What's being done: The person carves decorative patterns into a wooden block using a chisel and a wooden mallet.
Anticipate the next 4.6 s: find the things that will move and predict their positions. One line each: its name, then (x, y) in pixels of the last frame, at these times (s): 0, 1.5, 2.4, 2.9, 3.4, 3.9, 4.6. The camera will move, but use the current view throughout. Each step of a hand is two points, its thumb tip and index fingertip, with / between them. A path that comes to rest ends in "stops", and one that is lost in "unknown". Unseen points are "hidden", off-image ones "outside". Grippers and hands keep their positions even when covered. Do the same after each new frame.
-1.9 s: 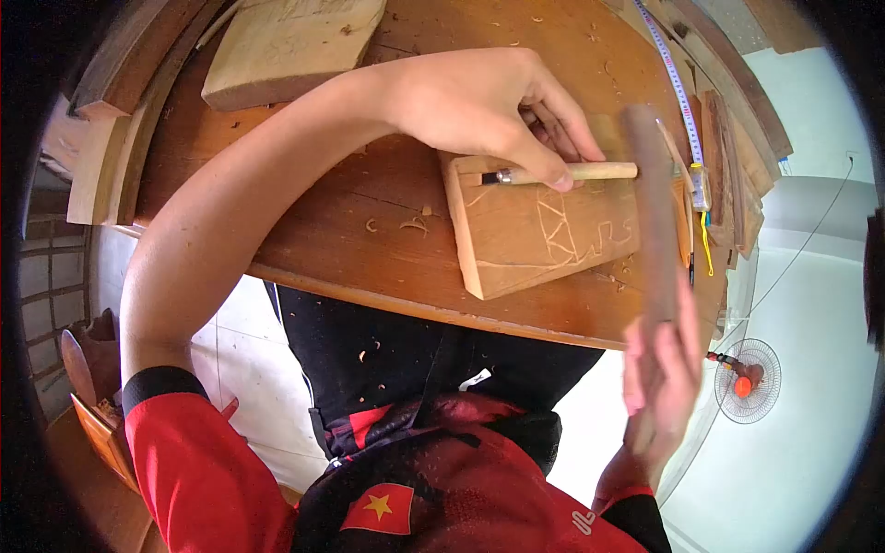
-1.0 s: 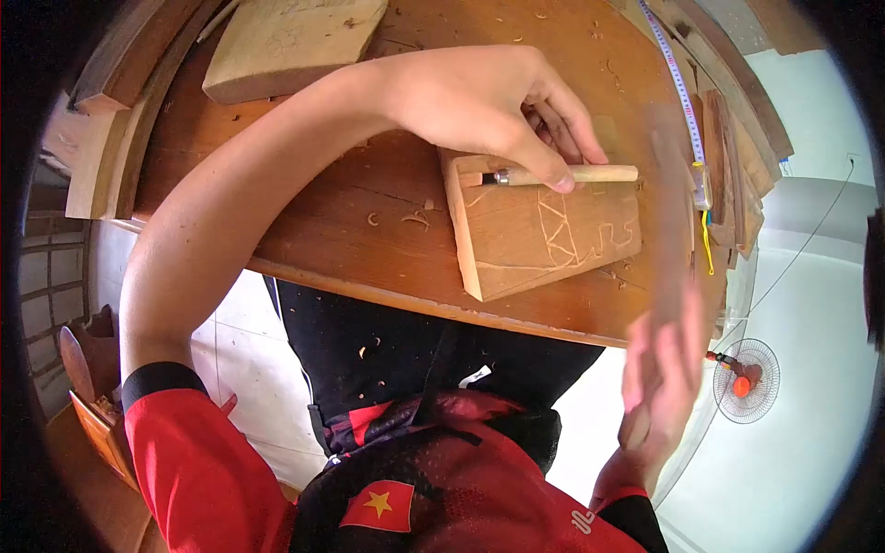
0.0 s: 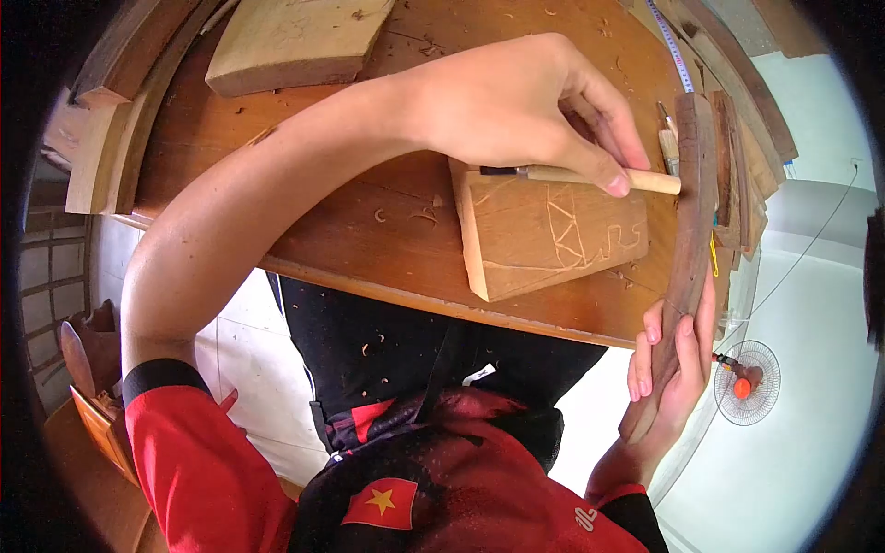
small chisel with pale wooden handle: (581, 176) (580, 171) (558, 173) (559, 169) (556, 151) (587, 152) (587, 152)
long dark wooden mallet stick: (687, 270) (709, 273) (689, 287) (692, 303) (700, 314) (685, 292) (688, 284)
left hand: (621, 195)/(625, 170) (625, 191)/(650, 168) (595, 187)/(596, 165) (597, 184)/(598, 165) (607, 171)/(607, 156) (623, 166)/(618, 145) (623, 168)/(621, 142)
right hand: (692, 310)/(702, 261) (719, 329)/(726, 282) (684, 341)/(694, 293) (686, 350)/(698, 301) (693, 356)/(709, 304) (681, 337)/(696, 284) (686, 333)/(703, 278)

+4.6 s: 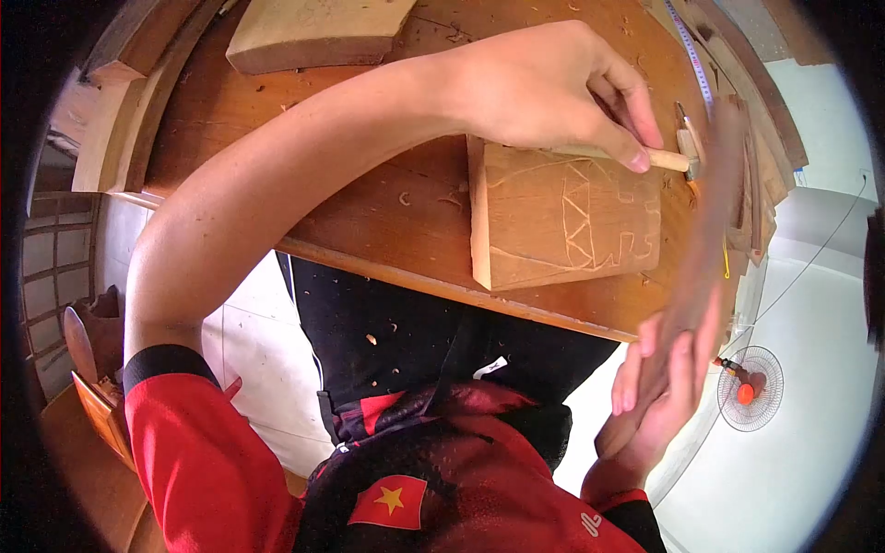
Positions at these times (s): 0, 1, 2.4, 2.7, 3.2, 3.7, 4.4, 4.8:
small chisel with pale wooden handle: (606, 153) (596, 142) (576, 134) (568, 127) (675, 137) (686, 149) (709, 131) (705, 124)
long dark wooden mallet stick: (696, 283) (681, 279) (702, 289) (698, 298) (705, 285) (734, 297) (714, 282) (751, 284)
left hand: (640, 170)/(637, 146) (641, 148)/(670, 146) (615, 167)/(624, 139) (624, 156)/(639, 133) (676, 155)/(694, 138) (681, 162)/(702, 156) (710, 137)/(740, 136) (703, 124)/(718, 98)
right hand: (694, 330)/(710, 279) (683, 329)/(695, 276) (687, 338)/(699, 281) (703, 341)/(713, 291) (696, 345)/(714, 289) (720, 344)/(735, 295) (705, 346)/(722, 287) (745, 340)/(753, 289)

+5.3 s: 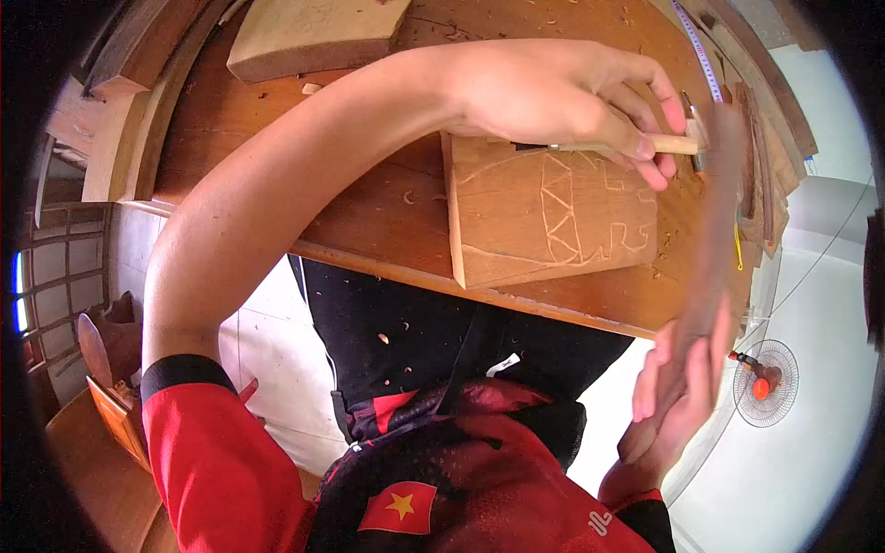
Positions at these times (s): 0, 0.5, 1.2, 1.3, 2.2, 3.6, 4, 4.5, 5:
small chisel with pale wooden handle: (606, 145) (602, 133) (605, 133) (599, 132) (634, 130) (659, 106) (616, 114) (603, 102) (585, 116)
long dark wooden mallet stick: (707, 283) (742, 285) (747, 275) (695, 272) (730, 276) (674, 247) (681, 255) (751, 227) (766, 243)
wooden block with carved zigzag pattern: (550, 202) (550, 202) (550, 202) (550, 202) (550, 202) (550, 202) (547, 186) (511, 205) (511, 205)
left hand: (659, 155)/(674, 140) (653, 134)/(648, 130) (631, 143)/(616, 140) (647, 134)/(629, 133) (703, 137)/(667, 132) (696, 137)/(694, 113) (657, 121)/(642, 119) (641, 133)/(621, 100) (623, 144)/(612, 117)
right hand: (709, 334)/(720, 289) (742, 330)/(753, 281) (727, 316)/(731, 270) (722, 318)/(721, 264) (726, 341)/(736, 283) (675, 304)/(682, 237) (682, 316)/(693, 247) (751, 274)/(751, 209) (765, 284)/(760, 223)

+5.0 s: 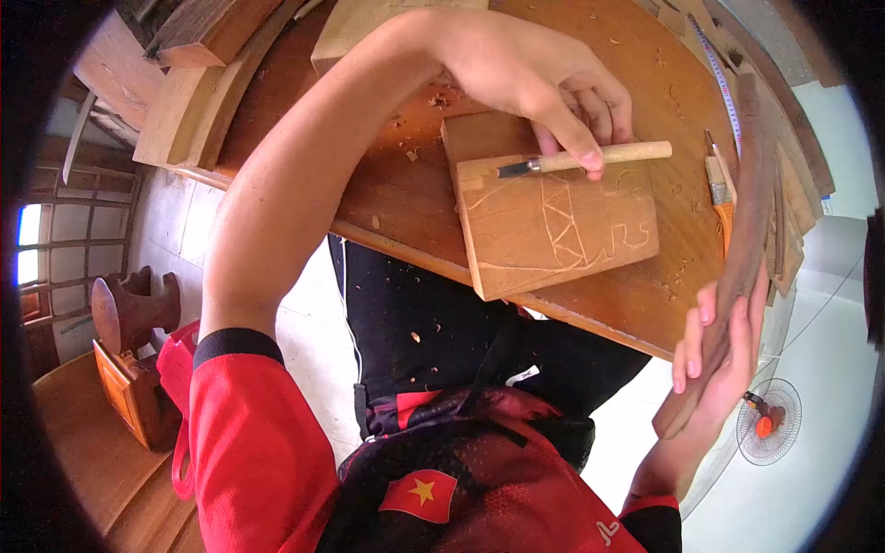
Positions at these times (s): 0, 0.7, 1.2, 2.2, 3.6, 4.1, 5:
small chisel with pale wooden handle: (584, 158) (564, 151) (558, 155) (547, 169) (500, 188) (544, 162) (519, 171)
long dark wooden mallet stick: (741, 263) (695, 246) (713, 245) (700, 254) (712, 278) (664, 265) (634, 286)
left hand: (608, 179)/(607, 158) (570, 161)/(592, 141) (568, 167)/(586, 150) (554, 180)/(567, 161) (546, 190)/(546, 171) (582, 164)/(582, 142) (567, 175)/(567, 159)
right hand: (736, 296)/(740, 247) (707, 292)/(709, 236) (730, 286)/(722, 234) (717, 300)/(706, 253) (709, 322)/(717, 269) (664, 323)/(672, 265) (627, 355)/(643, 285)

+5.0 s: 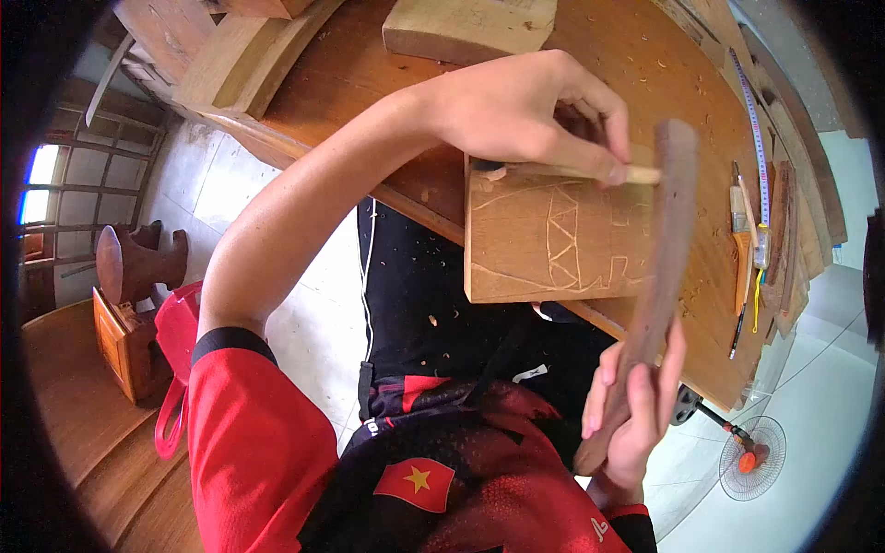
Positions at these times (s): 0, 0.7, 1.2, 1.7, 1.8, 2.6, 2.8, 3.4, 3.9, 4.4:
small chisel with pale wooden handle: (570, 170) (664, 137) (559, 170) (556, 160) (558, 162) (659, 193) (662, 190) (662, 213) (649, 212) (643, 213)
long dark wooden mallet stick: (658, 297) (708, 263) (733, 261) (726, 280) (725, 281) (712, 281) (708, 277) (738, 284) (757, 321) (745, 331)
left hand: (616, 181)/(616, 167) (684, 140)/(671, 126) (569, 207)/(568, 176) (566, 191)/(557, 170) (567, 192)/(558, 169) (672, 210)/(697, 164) (678, 209)/(703, 165) (678, 240)/(694, 207) (656, 233)/(686, 200) (655, 235)/(680, 206)
right hand: (646, 363)/(665, 298) (704, 289)/(721, 237) (722, 292)/(744, 242) (721, 311)/(738, 262) (719, 313)/(736, 264) (704, 318)/(723, 266) (699, 316)/(717, 265) (718, 366)/(734, 299) (737, 366)/(745, 321) (737, 373)/(744, 325)

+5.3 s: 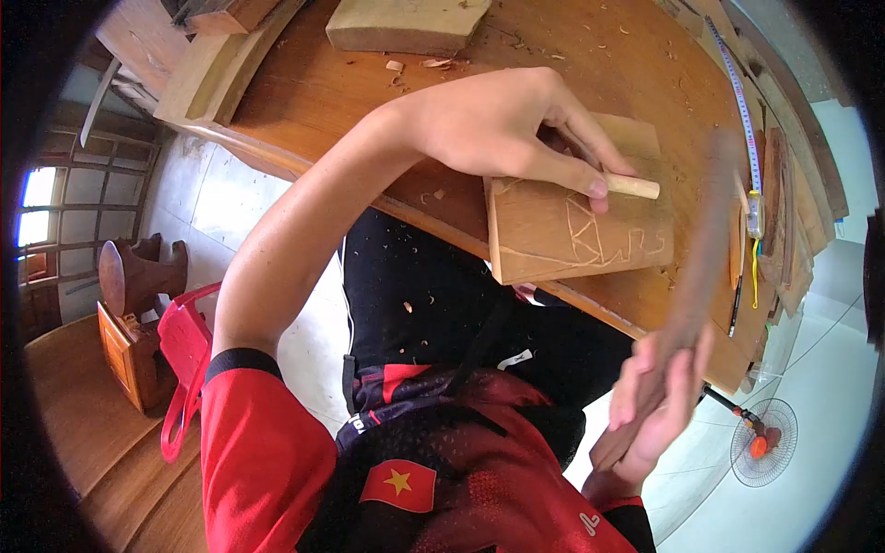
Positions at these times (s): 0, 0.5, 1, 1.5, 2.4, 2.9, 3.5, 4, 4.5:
small chisel with pale wooden handle: (595, 181) (607, 149) (628, 139) (626, 145) (611, 158) (602, 161) (621, 144) (630, 140) (637, 141)
long dark wooden mallet stick: (689, 304) (670, 249) (718, 242) (699, 231) (702, 282) (684, 281) (676, 231) (690, 241) (684, 242)
wooden block with carved zigzag pattern: (578, 205) (578, 205) (578, 205) (578, 205) (578, 205) (578, 205) (598, 192) stops
left hand: (597, 196)/(624, 177) (638, 162)/(652, 125) (646, 154)/(656, 119) (639, 161)/(657, 135) (622, 168)/(647, 153) (610, 168)/(630, 158) (638, 147)/(654, 109) (645, 146)/(658, 99) (652, 150)/(665, 106)
right hand: (694, 349)/(694, 305) (677, 282)/(679, 233) (724, 274)/(728, 228) (692, 264)/(706, 213) (705, 320)/(714, 275) (690, 326)/(698, 276) (684, 260)/(679, 205) (696, 283)/(699, 224) (689, 284)/(695, 229)

